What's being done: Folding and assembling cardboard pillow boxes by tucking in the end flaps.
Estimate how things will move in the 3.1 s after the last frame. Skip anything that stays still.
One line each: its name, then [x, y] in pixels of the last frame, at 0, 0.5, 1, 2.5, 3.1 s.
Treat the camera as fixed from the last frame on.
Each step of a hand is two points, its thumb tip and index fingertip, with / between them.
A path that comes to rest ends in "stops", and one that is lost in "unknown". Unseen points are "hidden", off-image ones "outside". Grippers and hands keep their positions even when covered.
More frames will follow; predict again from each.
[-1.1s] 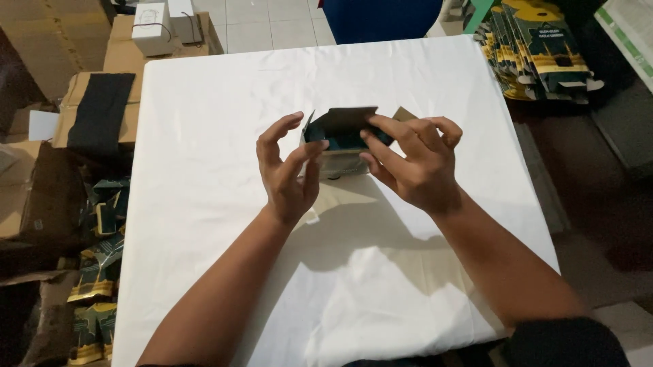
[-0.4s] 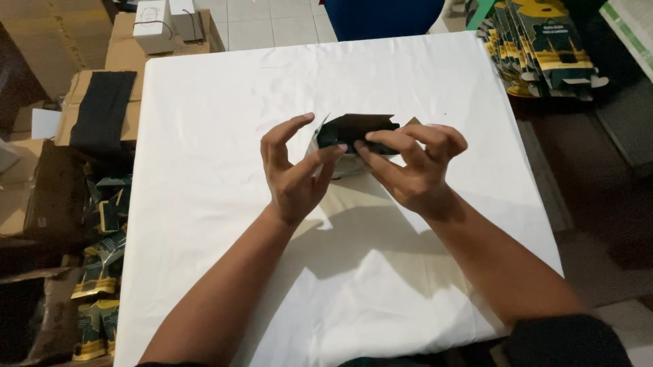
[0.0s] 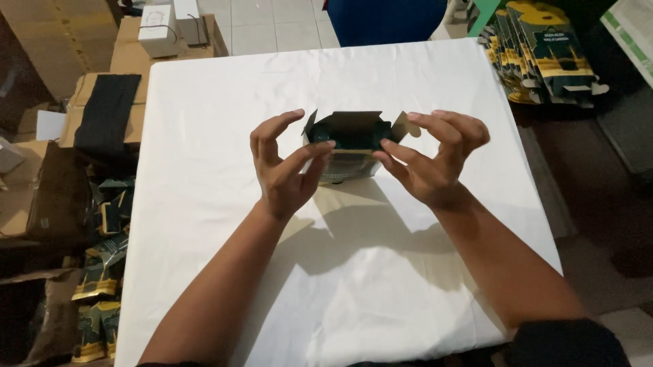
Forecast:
dark green and gold cardboard box: [351, 146] [349, 144] [364, 147] [348, 142] [361, 156]
left hand: [328, 147]/[331, 147] [378, 184]/[338, 119] [376, 186]/[366, 157] [355, 187]/[327, 137] [363, 193]/[359, 161]
right hand: [378, 148]/[384, 147] [383, 155]/[379, 136] [375, 179]/[375, 149] [367, 163]/[374, 138] [374, 141]/[363, 128]

